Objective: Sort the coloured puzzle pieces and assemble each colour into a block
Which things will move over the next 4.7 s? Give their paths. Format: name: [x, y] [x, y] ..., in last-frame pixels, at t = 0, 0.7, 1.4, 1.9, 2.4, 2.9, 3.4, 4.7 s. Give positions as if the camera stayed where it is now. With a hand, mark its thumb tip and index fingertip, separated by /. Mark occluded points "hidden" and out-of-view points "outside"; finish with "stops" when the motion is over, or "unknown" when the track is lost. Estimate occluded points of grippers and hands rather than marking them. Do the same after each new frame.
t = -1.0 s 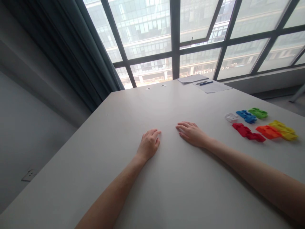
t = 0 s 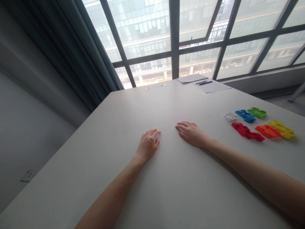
pile of coloured puzzle pieces: [260, 125] [260, 125] [260, 125] [227, 131] [193, 137] [187, 140] [187, 140] [158, 140]
right hand: [180, 133]/[175, 129] [180, 132]/[175, 129] [269, 107]/[265, 104] unknown

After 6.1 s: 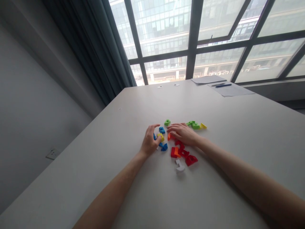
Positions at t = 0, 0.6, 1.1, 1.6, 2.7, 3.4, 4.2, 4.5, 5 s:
pile of coloured puzzle pieces: [175, 143] [175, 141] [174, 139] [168, 138] [168, 139] [164, 140] [167, 138] [168, 138] [170, 137]
left hand: [159, 136]/[160, 127] [156, 133]/[161, 128] [186, 162]/[181, 148] [166, 148]/[167, 143] [149, 138]/[152, 131] [150, 133]/[151, 134] [160, 142]/[157, 140] [158, 143]/[155, 143] [164, 141]/[162, 141]
right hand: [170, 133]/[166, 132] [188, 123]/[185, 121] [192, 144]/[182, 133] [177, 151]/[172, 144] [186, 141]/[183, 139] [165, 133]/[163, 133] [193, 145]/[187, 143] stops

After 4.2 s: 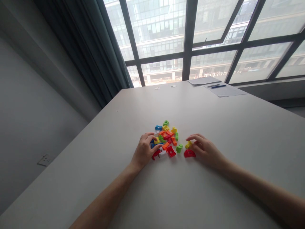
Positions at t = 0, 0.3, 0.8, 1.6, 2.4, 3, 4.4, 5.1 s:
pile of coloured puzzle pieces: [167, 140] [167, 140] [168, 139] [162, 140] [159, 139] [122, 144] [108, 136] [106, 138]
left hand: [159, 144]/[156, 142] [158, 144]/[155, 145] [164, 142]/[162, 142] [150, 135]/[149, 127] [155, 152]/[159, 140] [110, 151]/[110, 140] [132, 140]/[137, 131] [127, 142]/[131, 135]
right hand: [192, 145]/[187, 144] [193, 145]/[188, 144] [192, 145]/[187, 143] [169, 155]/[168, 136] [158, 117]/[156, 123] [125, 118]/[122, 121] [155, 124]/[154, 129] [156, 124]/[154, 130]

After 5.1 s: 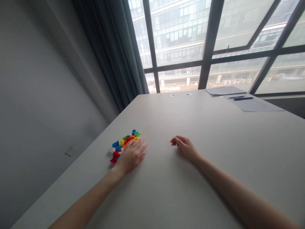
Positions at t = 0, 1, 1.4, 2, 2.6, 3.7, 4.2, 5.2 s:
left hand: [143, 152]/[147, 144] [142, 151]/[147, 144] [168, 160]/[171, 152] [171, 160]/[175, 152] stops
right hand: [174, 138]/[171, 144] [176, 137]/[173, 144] [185, 142]/[181, 145] [223, 165]/[214, 157] stops

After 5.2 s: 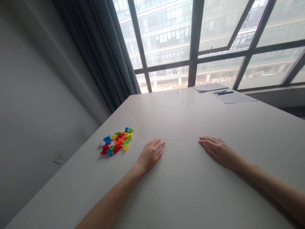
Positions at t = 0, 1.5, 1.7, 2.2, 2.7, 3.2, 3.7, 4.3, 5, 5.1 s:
pile of coloured puzzle pieces: [117, 141] [117, 141] [117, 141] [117, 141] [117, 141] [117, 142] [124, 139] [149, 138] [175, 145] [175, 145]
left hand: [161, 150]/[165, 143] [161, 150]/[165, 143] [161, 150]/[165, 143] [161, 151]/[165, 143] [98, 135]/[103, 129] [104, 132]/[110, 129] [121, 124]/[127, 124] [148, 121]/[155, 122] [177, 124]/[185, 128] [178, 123]/[186, 127]

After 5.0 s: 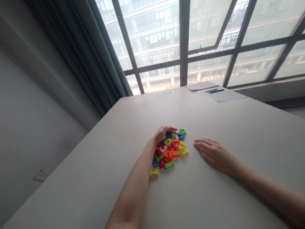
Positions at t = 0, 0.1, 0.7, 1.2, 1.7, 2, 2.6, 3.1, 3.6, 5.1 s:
pile of coloured puzzle pieces: [169, 151] [169, 151] [170, 152] [175, 148] [175, 149] [174, 149] [173, 149] [171, 148] [170, 148] [168, 147]
left hand: [170, 128]/[178, 131] [170, 127]/[179, 130] [164, 185]/[159, 152] [174, 166]/[168, 141] [168, 158]/[170, 147] [167, 157]/[168, 146] [167, 159]/[172, 151] [174, 172]/[183, 161] [170, 163]/[178, 156] [178, 172]/[182, 161]
right hand: [201, 152]/[193, 147] [202, 151]/[194, 147] [185, 132]/[183, 126] [186, 141]/[182, 135] [192, 151]/[186, 144] [191, 155]/[185, 147] [192, 156]/[184, 149] [190, 156]/[185, 149] [191, 154]/[189, 153] [195, 162]/[196, 162]

